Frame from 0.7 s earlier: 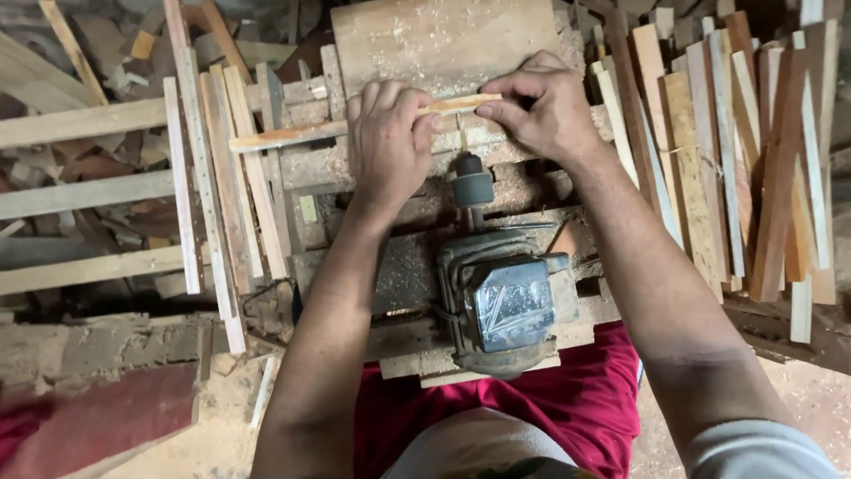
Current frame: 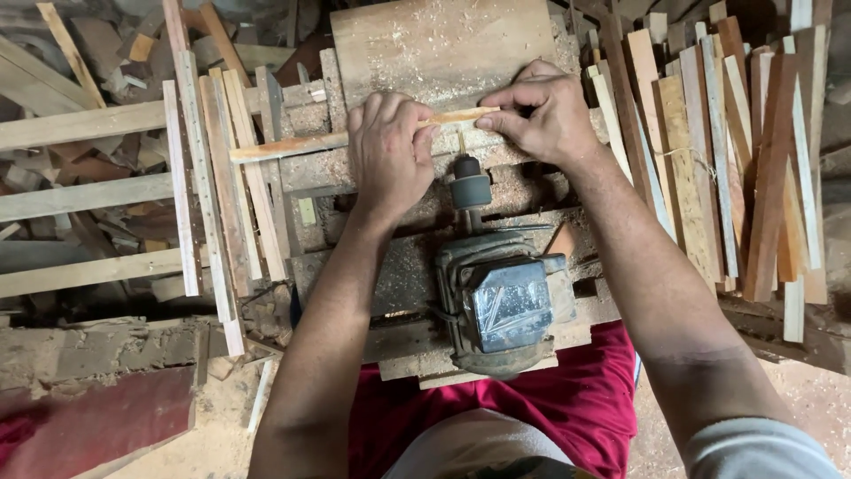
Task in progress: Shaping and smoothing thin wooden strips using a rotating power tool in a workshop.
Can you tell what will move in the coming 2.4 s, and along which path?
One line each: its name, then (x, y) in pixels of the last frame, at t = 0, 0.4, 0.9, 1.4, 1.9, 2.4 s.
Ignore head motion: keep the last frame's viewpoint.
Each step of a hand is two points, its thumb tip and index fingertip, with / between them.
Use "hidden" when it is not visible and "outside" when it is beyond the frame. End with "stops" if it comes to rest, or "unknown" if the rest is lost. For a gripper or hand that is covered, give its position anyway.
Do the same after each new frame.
thin light wooden strip: (366, 134) (359, 127) (342, 129) (342, 134) (349, 129) (277, 74)
left hand: (425, 122)/(425, 121) (418, 114)/(420, 111) (429, 112)/(429, 107) (429, 118)/(429, 117) (424, 116)/(410, 84) (283, 162)/(278, 155)
right hand: (478, 121)/(482, 100) (476, 108)/(481, 80) (467, 114)/(470, 96) (467, 119)/(471, 104) (470, 102)/(474, 85) (255, 112)/(282, 133)

